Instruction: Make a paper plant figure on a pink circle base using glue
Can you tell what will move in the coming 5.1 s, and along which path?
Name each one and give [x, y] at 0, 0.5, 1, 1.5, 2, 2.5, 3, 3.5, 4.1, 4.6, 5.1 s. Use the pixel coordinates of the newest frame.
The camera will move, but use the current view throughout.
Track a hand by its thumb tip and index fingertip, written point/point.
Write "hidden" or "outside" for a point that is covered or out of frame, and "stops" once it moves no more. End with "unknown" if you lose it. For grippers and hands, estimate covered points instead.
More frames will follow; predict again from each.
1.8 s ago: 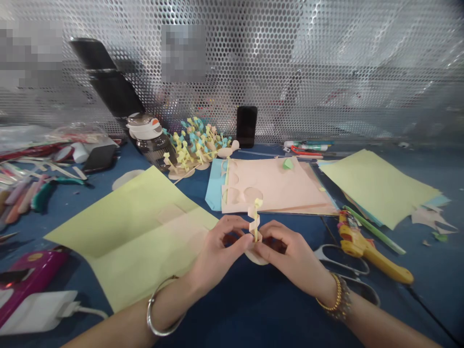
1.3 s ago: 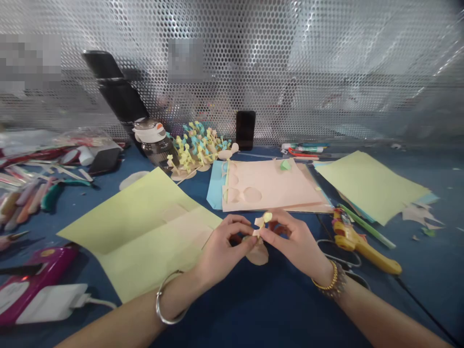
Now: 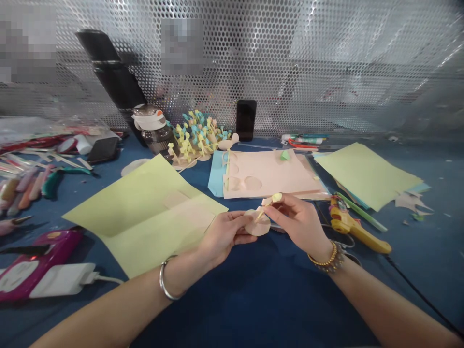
paper plant figure on pink circle base: [262, 215] [262, 214] [254, 221] [255, 219] [258, 218] [254, 219] [262, 215] [262, 214] [262, 213] [262, 215] [262, 209]
left hand: [257, 215]/[261, 218] [260, 219]/[262, 218] [259, 223]/[261, 219] [262, 227]/[261, 223] [259, 223]/[261, 218] [260, 227]/[262, 221] [259, 223]/[262, 216] [259, 223]/[262, 215] [255, 221]/[261, 212] [252, 219]/[257, 210] [246, 206]/[253, 206]
right hand: [265, 208]/[264, 209] [267, 207]/[267, 208] [266, 212]/[261, 207] [260, 223]/[256, 217] [262, 217]/[260, 217] [258, 225]/[256, 218] [264, 215]/[264, 214] [265, 213]/[265, 212] [266, 212]/[264, 211] [265, 213]/[265, 214] [267, 208]/[266, 209]

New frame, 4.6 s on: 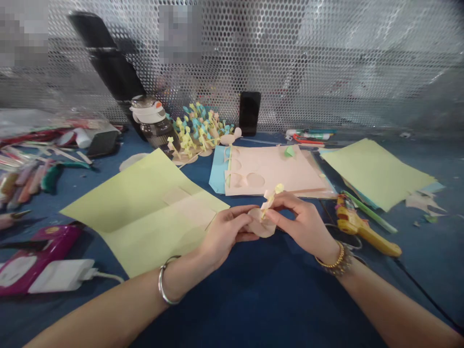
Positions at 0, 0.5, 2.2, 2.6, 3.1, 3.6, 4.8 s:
paper plant figure on pink circle base: [265, 214] [265, 208] [196, 148] hidden hidden hidden hidden
small pink paper strip: [189, 205] [189, 205] [189, 205] [189, 205] [189, 205] [189, 205] [203, 206]
left hand: [255, 218]/[259, 209] [248, 204]/[256, 203] [254, 212]/[260, 221] [268, 236]/[275, 246] [194, 208]/[199, 195] [177, 187]/[173, 167] [192, 217]/[194, 203]
right hand: [269, 212]/[268, 213] [270, 207]/[270, 208] [200, 145]/[201, 139] [297, 184]/[289, 182] [312, 222]/[302, 216] [301, 234]/[288, 228] [297, 234]/[285, 228]

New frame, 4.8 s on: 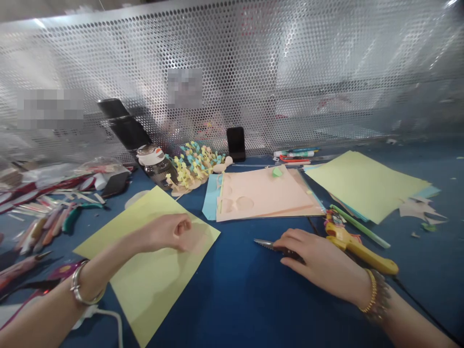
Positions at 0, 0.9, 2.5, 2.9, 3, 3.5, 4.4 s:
pink paper sheet with circle cutouts: [262, 193] [262, 193] [262, 193] [256, 189] [250, 183] [229, 157] [229, 191]
silver scissors: [289, 252] [289, 252] [289, 252] [289, 252] [289, 252] [289, 252] [295, 260]
small pink paper strip: [194, 235] [185, 206] hidden hidden [196, 206] stops
left hand: [185, 247]/[188, 233] [199, 201]/[197, 192] unknown
right hand: [284, 257]/[273, 251] [283, 259]/[274, 252] [286, 267]/[274, 255] [287, 266]/[274, 254] [287, 265]/[274, 253] [323, 253]/[318, 250] [326, 263]/[328, 261]

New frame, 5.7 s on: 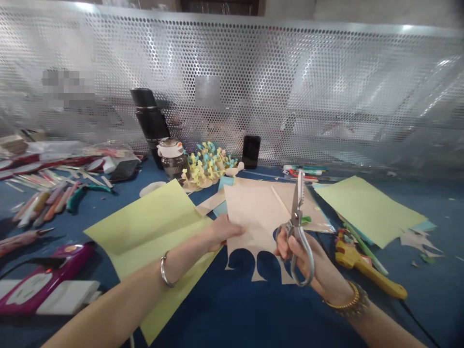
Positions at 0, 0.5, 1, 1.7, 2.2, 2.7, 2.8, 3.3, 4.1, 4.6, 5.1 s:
pink paper sheet with circle cutouts: hidden [257, 211] [246, 198] [248, 211] [247, 211] [247, 210] [247, 210] [241, 204] [239, 199] [243, 201] [246, 202]
silver scissors: [297, 224] [311, 231] [291, 253] [292, 248] [293, 246] [293, 247] [292, 246] [291, 248] [290, 250] [291, 247] [293, 247]
right hand: [288, 235]/[282, 240] [320, 237]/[291, 251] [300, 261]/[279, 283] [300, 255]/[284, 277] [297, 256]/[293, 287] [296, 259]/[296, 291] [295, 258]/[295, 288] [289, 257]/[293, 282] [287, 262]/[291, 281] [292, 260]/[295, 283] [297, 257]/[294, 281]

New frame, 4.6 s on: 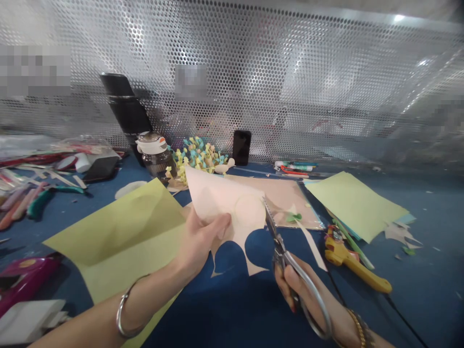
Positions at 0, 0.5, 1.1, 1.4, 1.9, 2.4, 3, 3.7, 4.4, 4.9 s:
pink paper sheet with circle cutouts: [226, 205] [230, 206] [226, 204] [225, 202] [223, 198] [219, 199] [218, 200] [219, 205] [234, 193] [222, 190]
silver scissors: [280, 248] [282, 249] [282, 250] [282, 252] [281, 257] [278, 261] [276, 264] [275, 267] [282, 250] [270, 263]
left hand: [230, 213]/[217, 194] [234, 222]/[224, 205] [230, 215]/[221, 200] [229, 213]/[220, 192] [223, 213]/[218, 186] [216, 214]/[216, 182] [211, 216]/[216, 179] [208, 224]/[217, 182] [258, 253]/[254, 259] [229, 214]/[232, 217]
right hand: [281, 264]/[284, 287] [286, 261]/[283, 285] [283, 267]/[286, 285] [282, 270]/[285, 285] [280, 276]/[288, 289] [276, 284]/[287, 292] [274, 287]/[288, 296] [274, 290]/[287, 296] [284, 263]/[294, 297] [279, 279]/[279, 299]

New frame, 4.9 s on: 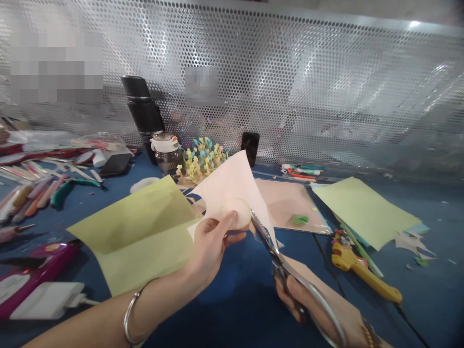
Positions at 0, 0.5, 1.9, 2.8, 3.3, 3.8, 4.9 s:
pink paper sheet with circle cutouts: [232, 189] [213, 185] [260, 191] [266, 200] [277, 200] [288, 200] hidden
silver scissors: [277, 261] [338, 282] [283, 265] [283, 265] [284, 264] [284, 265] [280, 267]
left hand: [239, 212]/[241, 215] [226, 201]/[229, 206] [248, 227]/[254, 227] [247, 229]/[250, 250] unknown
right hand: [287, 276]/[285, 297] [379, 321]/[319, 338] [298, 282]/[291, 308] [299, 288]/[295, 308] [296, 290]/[295, 307] [295, 288]/[296, 303] [294, 292]/[288, 308]

